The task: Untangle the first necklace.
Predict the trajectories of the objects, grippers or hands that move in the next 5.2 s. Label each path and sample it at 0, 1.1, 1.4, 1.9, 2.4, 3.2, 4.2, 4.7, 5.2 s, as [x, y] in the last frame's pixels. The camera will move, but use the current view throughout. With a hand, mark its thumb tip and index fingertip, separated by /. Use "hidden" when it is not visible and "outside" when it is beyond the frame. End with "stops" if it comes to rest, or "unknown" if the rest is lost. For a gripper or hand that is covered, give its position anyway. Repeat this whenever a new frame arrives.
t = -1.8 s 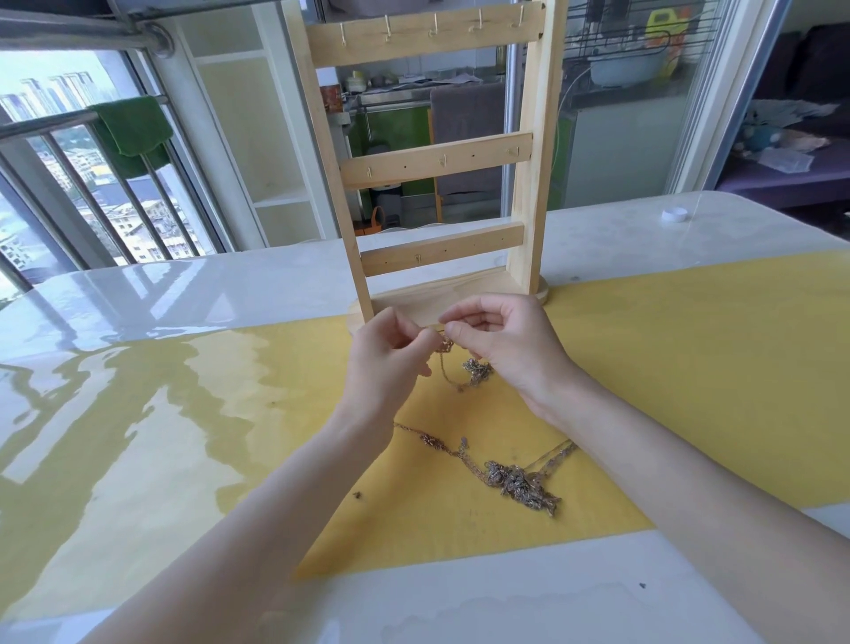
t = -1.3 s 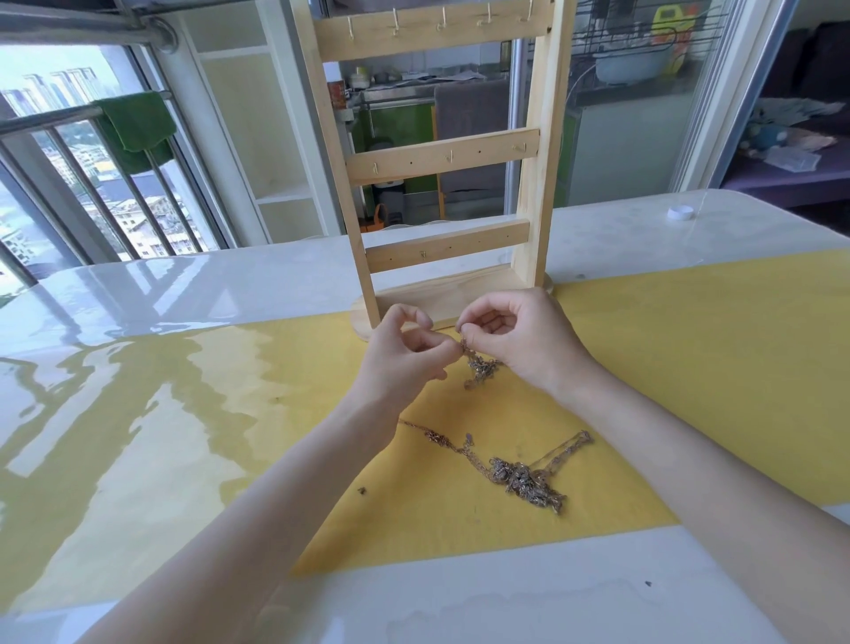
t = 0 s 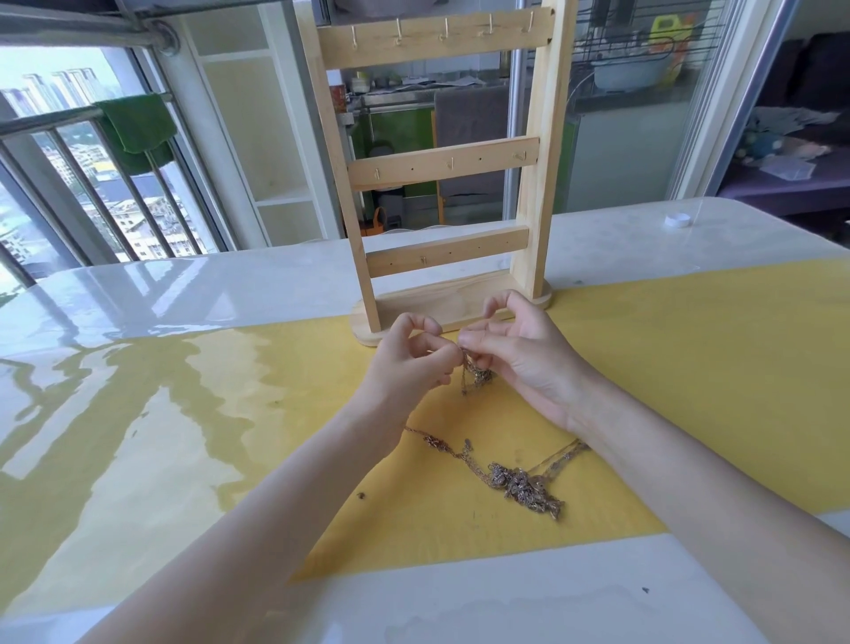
thin rose-gold chain necklace: [464, 356] [443, 347] [466, 361] [457, 360] [459, 352] [453, 349] [457, 353] [482, 353] [445, 344]
left hand: [459, 351]/[443, 334] [442, 337]/[422, 327] [453, 360]/[458, 347] [450, 336]/[458, 346] [448, 354]/[441, 361] [446, 337]/[429, 328] [449, 339]/[437, 332] [468, 360]/[445, 340] [435, 336]/[413, 326]
right hand: [457, 340]/[480, 315] [444, 346]/[438, 332] [465, 338]/[470, 348] [453, 347]/[449, 348] [457, 344]/[470, 336] [463, 328]/[467, 317] [457, 337]/[475, 353] [480, 333]/[492, 342] [450, 350]/[455, 327]

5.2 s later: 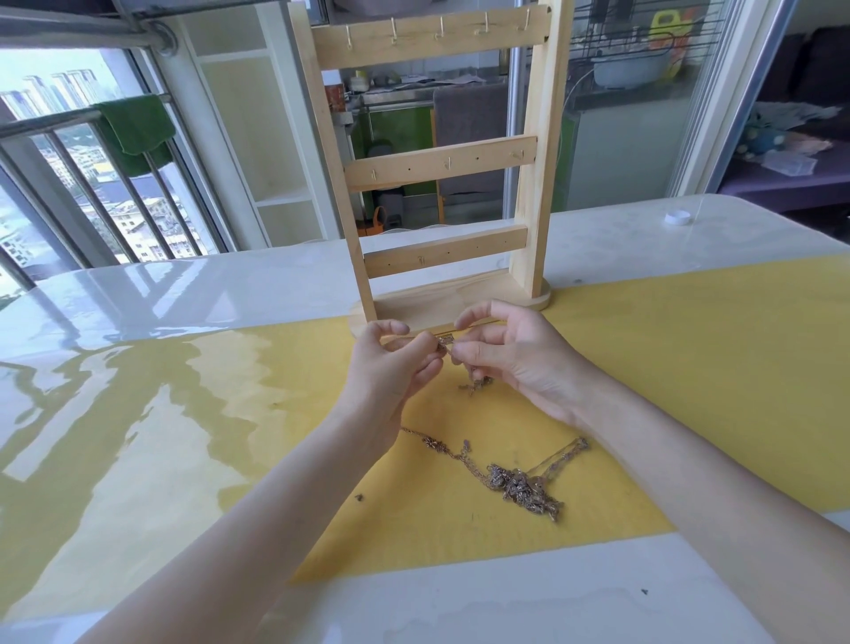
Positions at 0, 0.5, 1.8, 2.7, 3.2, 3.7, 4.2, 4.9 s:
thin rose-gold chain necklace: [444, 345] [458, 360] [457, 362] [463, 368] [464, 370] [456, 353] [450, 343] [456, 342]
left hand: [433, 337]/[411, 327] [452, 338]/[428, 314] [447, 347]/[435, 335] [451, 360]/[446, 348] [464, 364]/[450, 349] [450, 339]/[445, 341] [439, 321]/[434, 326] [448, 344]/[446, 347]
right hand: [449, 352]/[454, 328] [453, 349]/[447, 352] [448, 362]/[453, 350] [453, 358]/[463, 361] [460, 363]/[468, 367] [454, 343]/[457, 344] [456, 348]/[458, 341] [470, 314]/[474, 315]

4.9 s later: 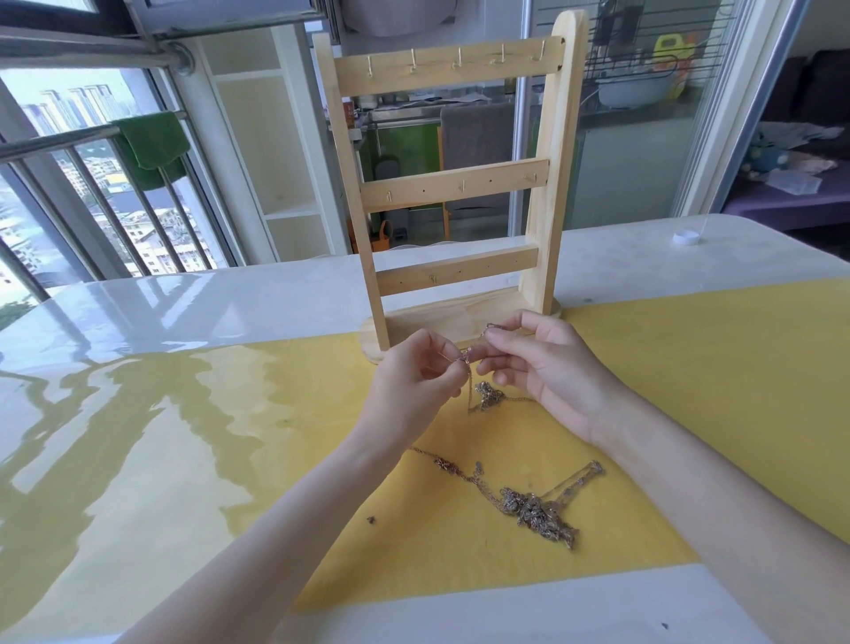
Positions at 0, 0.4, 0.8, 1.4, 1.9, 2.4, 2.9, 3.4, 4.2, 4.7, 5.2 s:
left hand: [460, 363]/[459, 366] [458, 364]/[453, 368] [472, 366]/[463, 370] [447, 348]/[450, 350] [454, 353]/[449, 357] [460, 351]/[457, 356] [465, 356]/[461, 358] [458, 335]/[455, 328] [461, 346]/[454, 340] [452, 371]/[457, 365] [456, 356]/[455, 356]
right hand: [483, 334]/[488, 335] [482, 336]/[484, 337] [480, 333]/[482, 339] [500, 318]/[498, 319] [493, 325]/[498, 319] [466, 356]/[469, 358] [467, 354]/[476, 370] [467, 362]/[473, 363] [484, 337]/[488, 336] [472, 338]/[478, 349] [475, 333]/[479, 343]

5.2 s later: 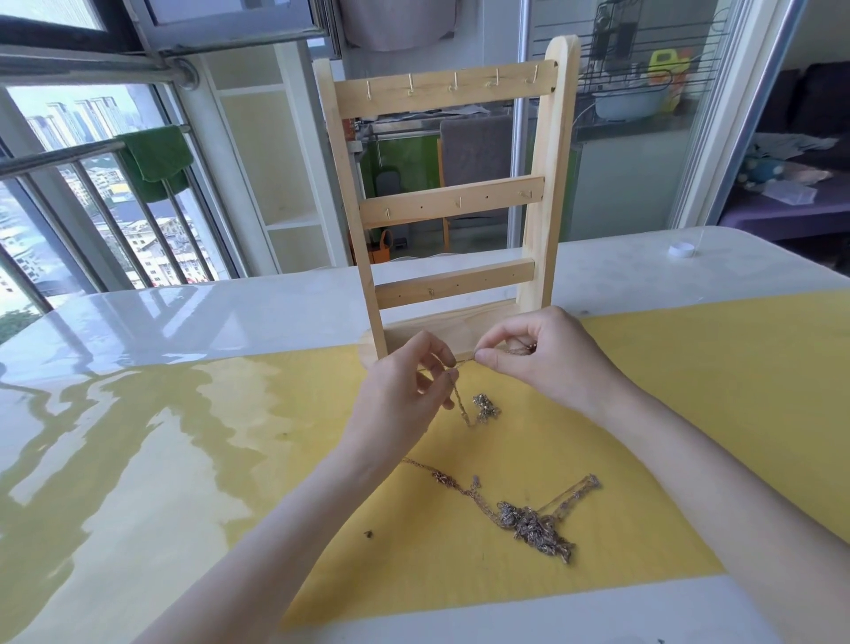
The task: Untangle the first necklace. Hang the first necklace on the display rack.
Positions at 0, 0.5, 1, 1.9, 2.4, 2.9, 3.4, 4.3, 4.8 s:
thin rose-gold chain necklace: [457, 372] [461, 363] [466, 377] [459, 374] [467, 355] [451, 366] [445, 341] [457, 311] [450, 289]
left hand: [454, 370]/[452, 370] [453, 362]/[453, 366] [460, 369]/[460, 372] [447, 354]/[454, 373] [424, 344]/[426, 371] [447, 316]/[479, 305] [452, 296]/[476, 284] [457, 301]/[471, 306] [454, 271]/[464, 293]
right hand: [472, 348]/[475, 357] [491, 336]/[492, 345] [458, 387]/[459, 385] [463, 383]/[464, 414] [517, 326]/[510, 351] [492, 362]/[481, 360] [437, 353]/[434, 348] [468, 293]/[453, 289] [463, 264]/[453, 241]

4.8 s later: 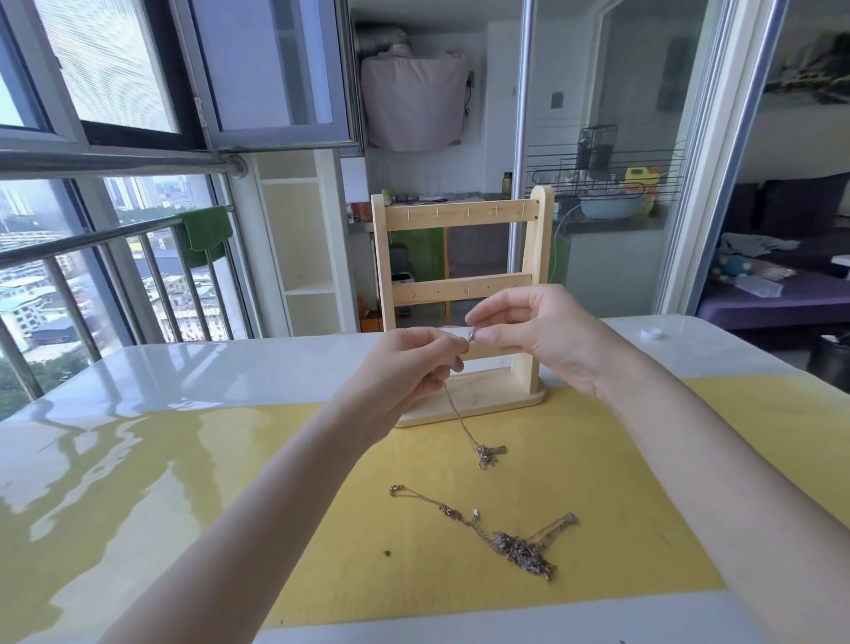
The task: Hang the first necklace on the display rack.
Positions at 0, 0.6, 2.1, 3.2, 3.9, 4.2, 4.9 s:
thin rose-gold chain necklace: [462, 355] [471, 345] [454, 322] [425, 260] [407, 229] [406, 228] [396, 226]
left hand: [465, 342]/[472, 358] [459, 319]/[466, 321] [432, 289]/[431, 295] [415, 260]/[426, 269] [396, 241]/[404, 261] [397, 252]/[402, 267] [382, 239]/[391, 256]
right hand: [472, 338]/[465, 322] [479, 311]/[468, 317] [448, 314]/[452, 314] [411, 229]/[408, 234] [415, 182]/[416, 188] [411, 181]/[413, 189] [413, 176]/[412, 184]

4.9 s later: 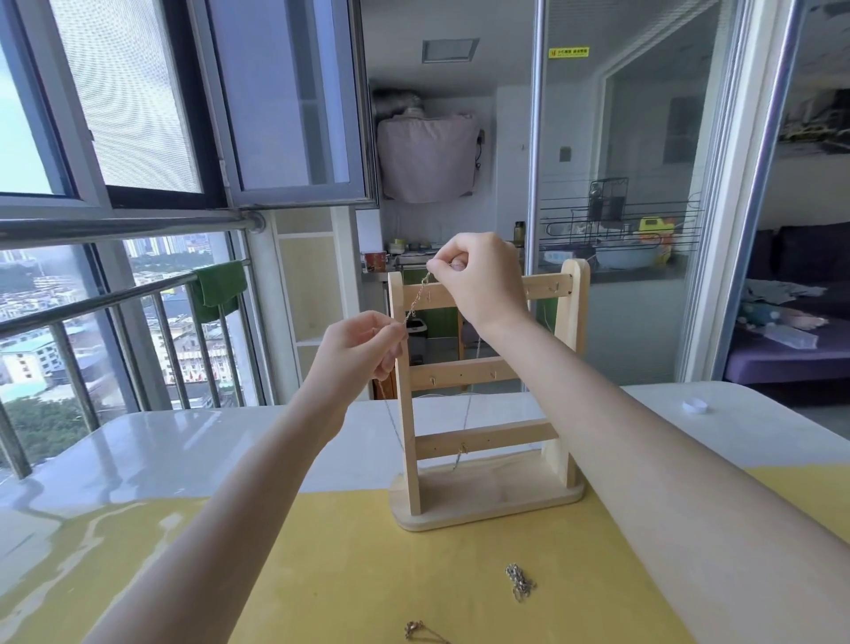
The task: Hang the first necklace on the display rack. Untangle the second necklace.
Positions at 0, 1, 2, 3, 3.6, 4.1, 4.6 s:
thin rose-gold chain necklace: [414, 303] [434, 357] [436, 393] [436, 404] [436, 393] stops
small bunched silver necklace: [519, 582] [519, 582] [519, 582] [519, 582] [516, 556] [535, 560] [535, 563]
left hand: [399, 322]/[409, 340] [421, 379]/[430, 385] [422, 481]/[429, 493] [435, 524]/[434, 534] [513, 555]/[515, 549] [527, 555]/[525, 565] [530, 555]/[526, 565]
right hand: [434, 252]/[433, 259] [440, 360]/[438, 369] [455, 497]/[456, 506] [480, 520]/[488, 533] [518, 548]/[516, 551] [528, 539]/[530, 560] [530, 538]/[529, 550]

